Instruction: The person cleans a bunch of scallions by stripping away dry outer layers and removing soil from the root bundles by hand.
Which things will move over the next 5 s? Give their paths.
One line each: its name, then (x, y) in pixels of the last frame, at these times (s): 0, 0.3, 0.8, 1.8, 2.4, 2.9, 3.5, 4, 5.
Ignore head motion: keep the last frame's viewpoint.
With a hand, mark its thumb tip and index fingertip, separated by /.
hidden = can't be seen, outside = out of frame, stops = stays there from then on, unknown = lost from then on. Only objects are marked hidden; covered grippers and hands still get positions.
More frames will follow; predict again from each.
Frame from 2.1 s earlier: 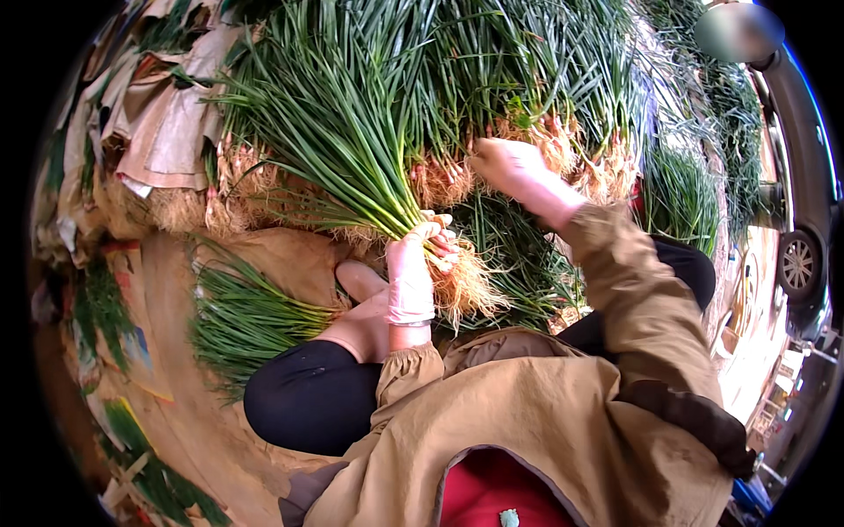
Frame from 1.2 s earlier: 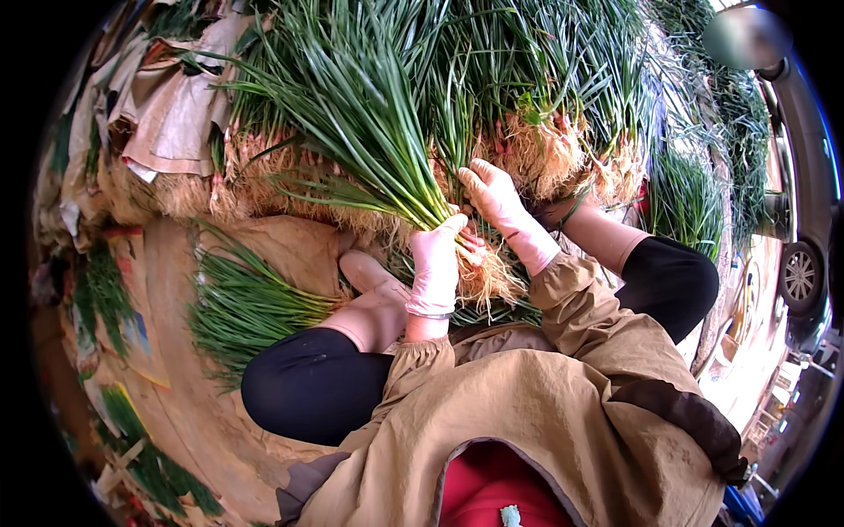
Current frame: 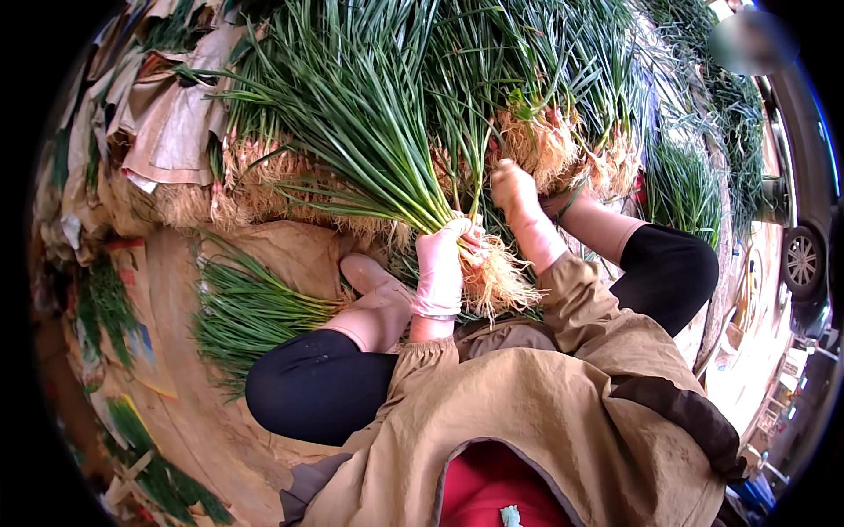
bunch of scallions: (393, 187) (392, 187) (399, 183) (395, 192) (388, 199) (406, 188) (394, 201) (407, 198) (407, 188)
single scallion: (476, 165) (475, 165) (481, 152) (478, 162) (472, 172) (734, 172) hidden hidden hidden
left hand: (468, 221)/(475, 221) (462, 218)/(472, 219) (464, 223)/(462, 217) (465, 228)/(469, 234) (467, 230)/(472, 236) (475, 224)/(483, 220) (469, 244)/(475, 243) (473, 238)/(479, 238) (471, 224)/(480, 227)
right hand: (483, 177)/(483, 192) (489, 165)/(470, 185) (474, 182)/(479, 193) (476, 181)/(481, 181) (480, 187)/(462, 207) (722, 182)/(717, 180) (452, 197)/(444, 205) (466, 195)/(472, 203) (467, 184)/(466, 186)

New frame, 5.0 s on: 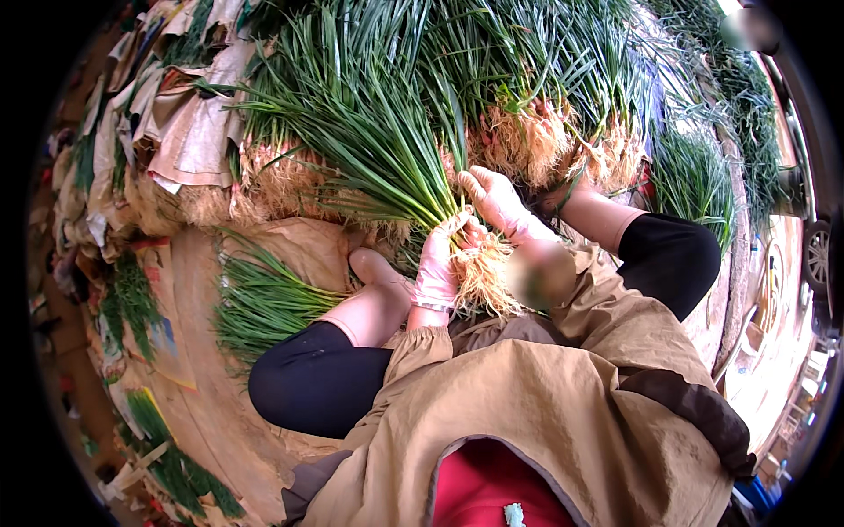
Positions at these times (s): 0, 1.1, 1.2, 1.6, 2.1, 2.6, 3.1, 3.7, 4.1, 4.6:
bunch of scallions: (402, 182) (422, 142) (383, 148) (385, 166) (385, 171) (383, 175) (387, 172) (392, 175) (398, 171) (365, 172)
single scallion: hidden hidden hidden hidden hidden hidden (495, 110) (447, 149) (443, 149) hidden
left hand: (463, 214)/(472, 217) (486, 192)/(488, 182) (449, 190)/(455, 183) (450, 203)/(455, 196) (451, 203)/(452, 195) (448, 203)/(450, 196) (453, 200)/(463, 194) (456, 211)/(466, 207) (457, 207)/(471, 211) (411, 211)/(430, 185)
right hand: (460, 177)/(462, 180) (735, 246)/(738, 240) (705, 220)/(710, 218) (457, 120)/(479, 118) (471, 125)/(478, 119) (479, 133)/(488, 128) (490, 132)/(492, 146) (474, 195)/(477, 208) (447, 176)/(453, 179) (486, 240)/(500, 230)

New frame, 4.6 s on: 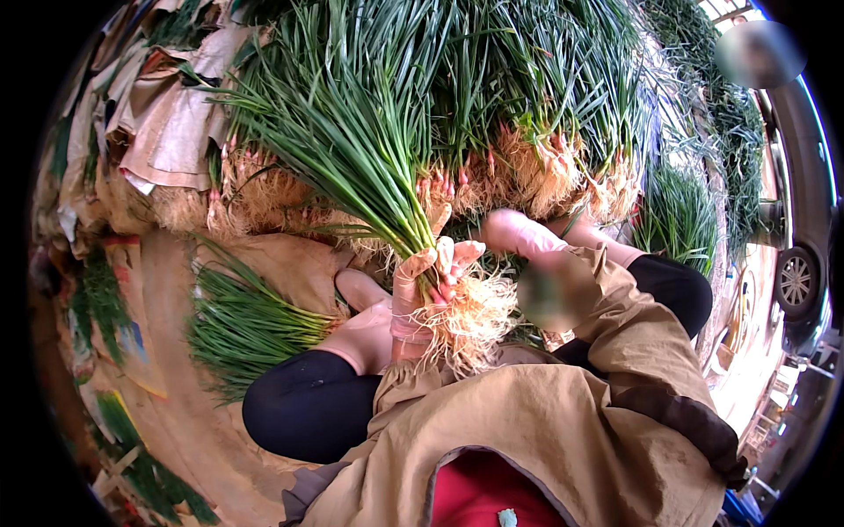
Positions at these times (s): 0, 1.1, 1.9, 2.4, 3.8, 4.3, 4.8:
bunch of scallions: (382, 198) (423, 198) (402, 195) (407, 194) (412, 199) (405, 191) (402, 186)
left hand: (433, 249)/(452, 219) (478, 251)/(496, 251) (446, 249)/(466, 212) (471, 234)/(474, 231) (462, 253)/(470, 239) (443, 248)/(467, 216) (451, 232)/(465, 226)
right hand: (487, 267)/(501, 257) (482, 181)/(469, 193) (484, 152)/(498, 148) (484, 206)/(487, 214) (477, 178)/(470, 190) (477, 141)/(496, 138) (523, 153)/(508, 152)

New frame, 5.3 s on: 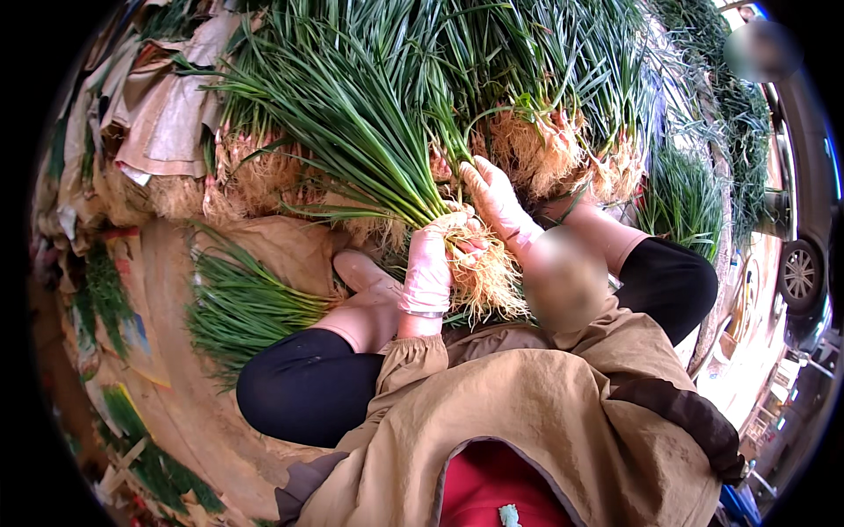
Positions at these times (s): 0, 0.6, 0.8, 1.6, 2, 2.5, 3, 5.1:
single scallion: (455, 142) (448, 163) (456, 154) (455, 151) (445, 145) hidden hidden hidden
left hand: (460, 213)/(470, 214) (456, 224)/(471, 221) (454, 219)/(469, 217) (454, 218)/(472, 220) (465, 222)/(474, 226) (436, 217)/(448, 216) (442, 218)/(456, 216) (464, 218)/(478, 217)
right hand: (462, 165)/(455, 171) (487, 186)/(483, 180) (461, 171)/(450, 183) (456, 169)/(450, 182) (457, 175)/(447, 177) (661, 175)/(662, 166) (512, 267)/(501, 260) (479, 164)/(462, 178)

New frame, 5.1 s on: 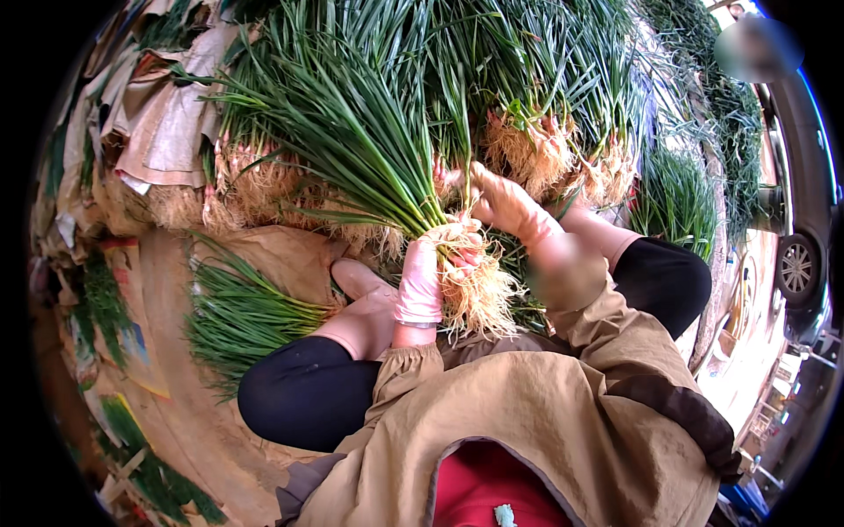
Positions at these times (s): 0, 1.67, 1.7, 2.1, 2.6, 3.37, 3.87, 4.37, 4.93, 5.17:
bunch of scallions: (390, 187) (383, 190) (383, 190) (384, 189) (369, 190) (390, 191) (385, 186) (389, 179) (406, 186) (360, 192)
single scallion: hidden (439, 161) (439, 162) (461, 139) hidden hidden hidden hidden hidden hidden
single scallion: hidden hidden hidden hidden hidden (445, 157) (438, 142) (460, 146) (455, 147) hidden
left hand: (456, 226)/(470, 224) (442, 220)/(447, 220) (442, 220)/(447, 220) (444, 224)/(453, 221) (425, 223)/(437, 217) (446, 222)/(452, 220) (445, 226)/(453, 223) (444, 227)/(449, 225) (442, 223)/(452, 224) (403, 222)/(419, 206)
right hand: (469, 172)/(453, 187) (451, 187)/(442, 191) (452, 186)/(443, 189) (478, 167)/(464, 183) (506, 258)/(503, 245) (447, 189)/(438, 200) (449, 168)/(429, 186) (442, 186)/(452, 192) (449, 171)/(443, 186) (502, 265)/(507, 259)

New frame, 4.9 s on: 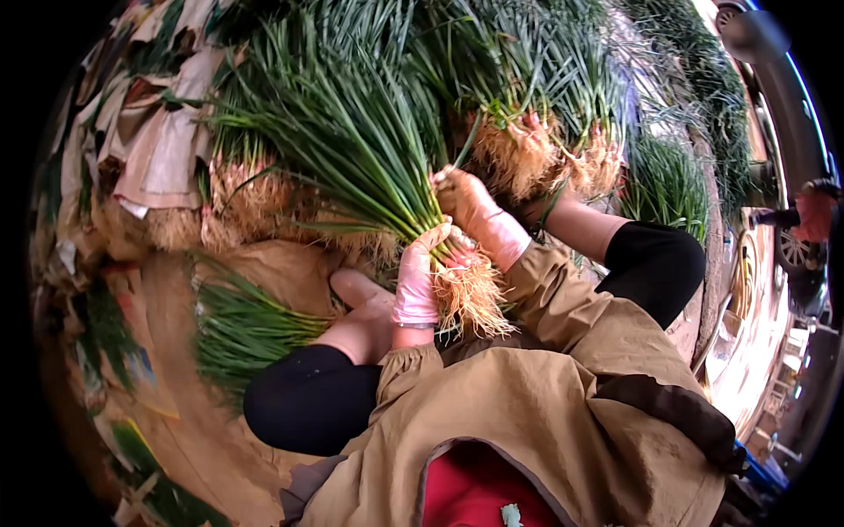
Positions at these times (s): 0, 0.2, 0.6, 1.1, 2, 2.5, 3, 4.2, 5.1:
bunch of scallions: (389, 195) (343, 206) (359, 195) (368, 201) (366, 193) (341, 200) (353, 207) (351, 199) (367, 198)
small clump of scallions: hidden hidden hidden hidden hidden hidden (437, 123) (421, 131) hidden
left hand: (428, 227)/(438, 227) (387, 230)/(402, 212) (407, 223)/(417, 219) (433, 232)/(438, 227) (438, 235)/(448, 231) (406, 224)/(413, 218) (413, 230)/(417, 219) (407, 224)/(414, 218) (429, 226)/(436, 221)
right hand: (432, 176)/(427, 191) (497, 264)/(501, 258) (439, 187)/(444, 188) (469, 219)/(482, 218) (535, 145)/(527, 141) (581, 152)/(581, 150) (442, 146)/(444, 149) (466, 156)/(460, 150) (440, 174)/(435, 182)

